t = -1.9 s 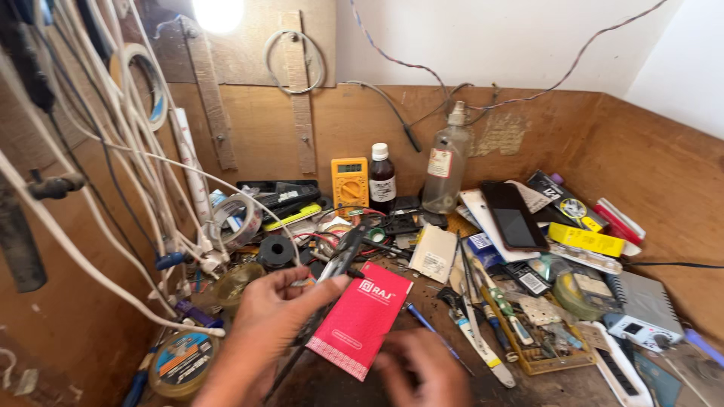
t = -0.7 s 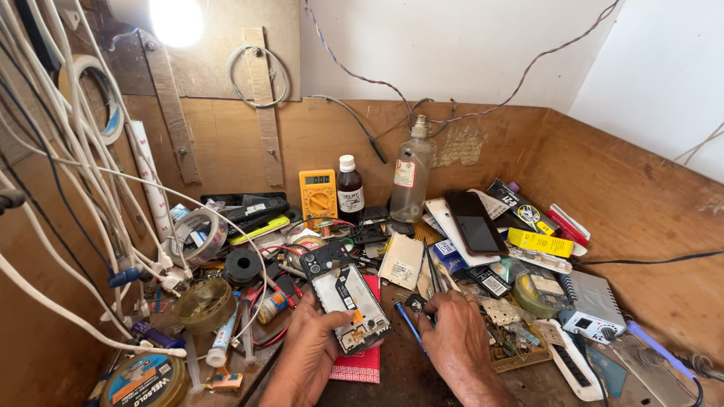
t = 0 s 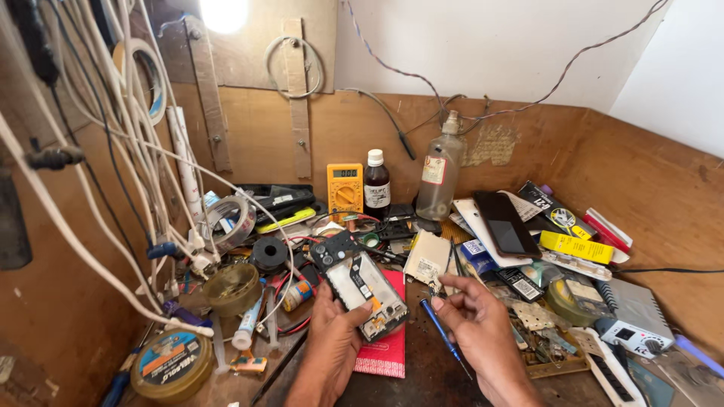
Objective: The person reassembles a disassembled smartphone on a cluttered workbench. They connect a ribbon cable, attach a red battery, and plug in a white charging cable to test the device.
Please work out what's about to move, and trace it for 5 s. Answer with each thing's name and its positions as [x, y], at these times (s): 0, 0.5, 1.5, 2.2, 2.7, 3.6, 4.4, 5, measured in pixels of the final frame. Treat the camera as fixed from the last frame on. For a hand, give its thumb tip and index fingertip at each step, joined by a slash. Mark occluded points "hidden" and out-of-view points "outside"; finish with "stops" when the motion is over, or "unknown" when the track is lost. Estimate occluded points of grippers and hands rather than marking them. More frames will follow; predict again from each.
opened smartphone frame: [359, 284] [345, 275] stops
small black circuit board: [438, 288] [406, 286] [400, 296] [406, 291] [399, 305] [382, 308] [377, 306] [375, 308]
left hand: [372, 303]/[351, 263] [358, 295]/[334, 256] [356, 290]/[326, 254] [353, 292]/[320, 261] stops
right hand: [434, 304]/[440, 288] [408, 298]/[410, 278] [407, 311]/[406, 288] [406, 295]/[409, 294] [406, 304]/[404, 293] [391, 299]/[394, 299] [388, 300]/[387, 301] [386, 303]/[387, 301]

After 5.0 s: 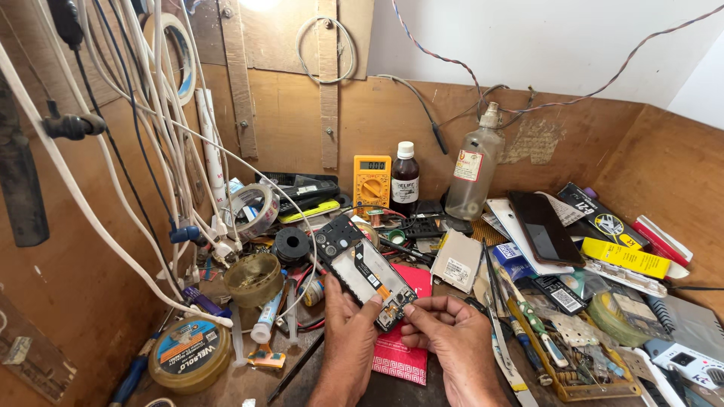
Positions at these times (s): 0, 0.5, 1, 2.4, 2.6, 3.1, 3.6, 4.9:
left hand: [380, 299]/[342, 257] [377, 298]/[347, 258] [379, 302]/[356, 259] [373, 304]/[344, 264] [374, 304]/[349, 260] [379, 307]/[354, 261] [399, 316]/[363, 263] [402, 325]/[369, 266]
right hand: [412, 308]/[412, 306] [419, 304]/[417, 301] [436, 297]/[429, 298] [425, 277]/[421, 289] [421, 307]/[423, 303] [415, 315]/[419, 301] [416, 315]/[419, 304] [420, 314]/[427, 312]

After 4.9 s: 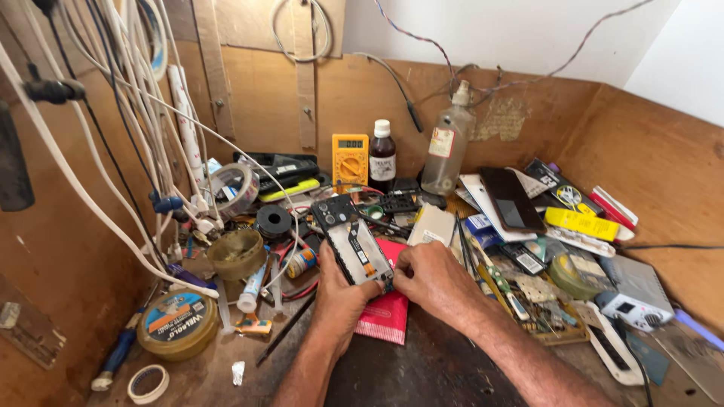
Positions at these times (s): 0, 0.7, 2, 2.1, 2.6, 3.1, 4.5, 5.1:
left hand: [380, 286]/[348, 233] [366, 280]/[338, 227] [367, 279]/[322, 239] [367, 279]/[322, 238] [365, 278]/[330, 231] [362, 278]/[341, 229] stops
right hand: [397, 275]/[404, 274] [413, 269]/[413, 275] [396, 266]/[401, 275] [396, 265]/[402, 275] [416, 251]/[414, 257] [389, 289]/[394, 269] [399, 296]/[398, 284] [399, 293]/[394, 279]

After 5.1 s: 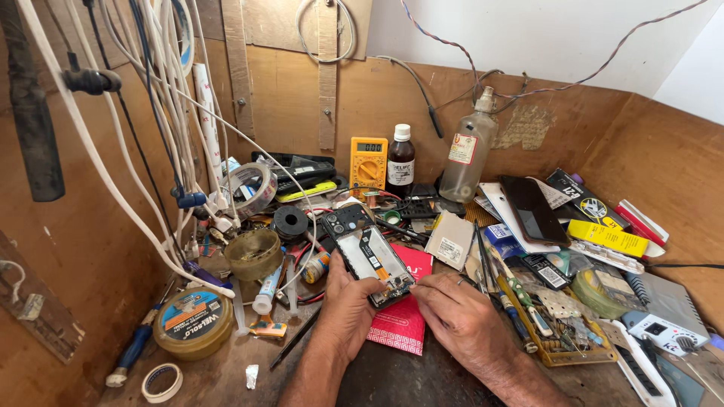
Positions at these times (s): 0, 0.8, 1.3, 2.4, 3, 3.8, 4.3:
right hand: [421, 305]/[416, 290] [406, 303]/[414, 288] [407, 309]/[406, 287] [406, 309]/[403, 292] [418, 309]/[406, 294] [411, 305]/[407, 291] [409, 306]/[406, 291]

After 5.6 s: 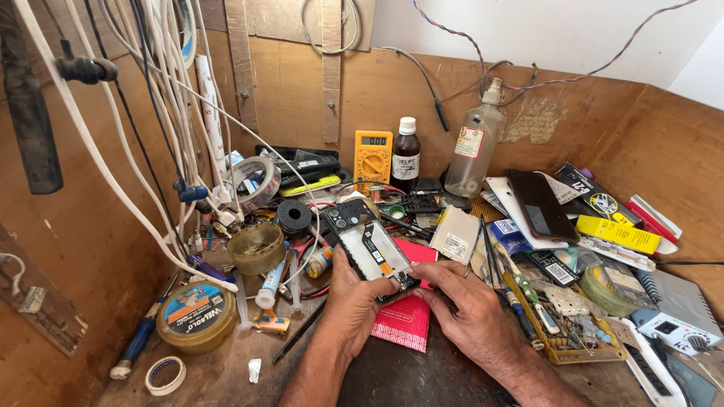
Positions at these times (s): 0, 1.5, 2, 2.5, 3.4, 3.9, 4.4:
opened smartphone frame: [370, 251] [372, 252] [373, 253] [371, 256] [375, 256] [375, 253] [391, 262]
small black circuit board: [399, 287] [402, 286] [403, 288] [399, 289] [402, 290] [403, 291] [391, 304]
left hand: [394, 286]/[364, 230] [396, 289]/[365, 235] [395, 290]/[367, 237] [394, 292]/[366, 236] [393, 288]/[371, 237] [391, 284]/[370, 233] [391, 286]/[395, 265]
right hand: [418, 297]/[417, 267] [421, 291]/[427, 256] [422, 293]/[426, 262] [420, 296]/[411, 264] [423, 299]/[423, 272] [459, 271]/[471, 246] [458, 290]/[470, 272]

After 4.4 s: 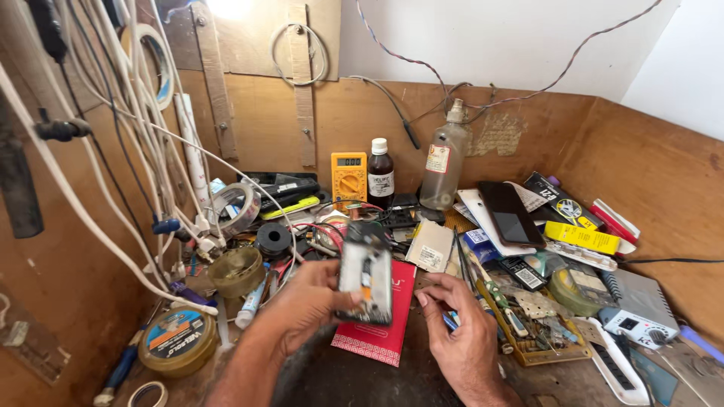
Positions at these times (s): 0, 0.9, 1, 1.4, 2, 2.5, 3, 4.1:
opened smartphone frame: [365, 275] [382, 304] [383, 301] [383, 302] [383, 302] [383, 302] [383, 296] [376, 297]
small black circuit board: [366, 315] [392, 344] [397, 341] [386, 340] [386, 340] [386, 340] [388, 334] [372, 336]
white charging cable: hidden hidden hidden hidden outside [401, 392] [411, 367] [429, 366]
left hand: [361, 298]/[366, 278] [363, 335]/[350, 314] [363, 334]/[342, 306] [291, 376]/[266, 347] [323, 371]/[316, 358] [349, 322]/[352, 315] [362, 316]/[350, 317] [361, 303]/[350, 308]
right hand: [422, 298]/[433, 280] [398, 313]/[407, 289] [400, 311]/[408, 287] [404, 310]/[412, 290] [429, 333]/[416, 318] [435, 311]/[422, 331] [438, 299]/[424, 313] [435, 306]/[420, 317]

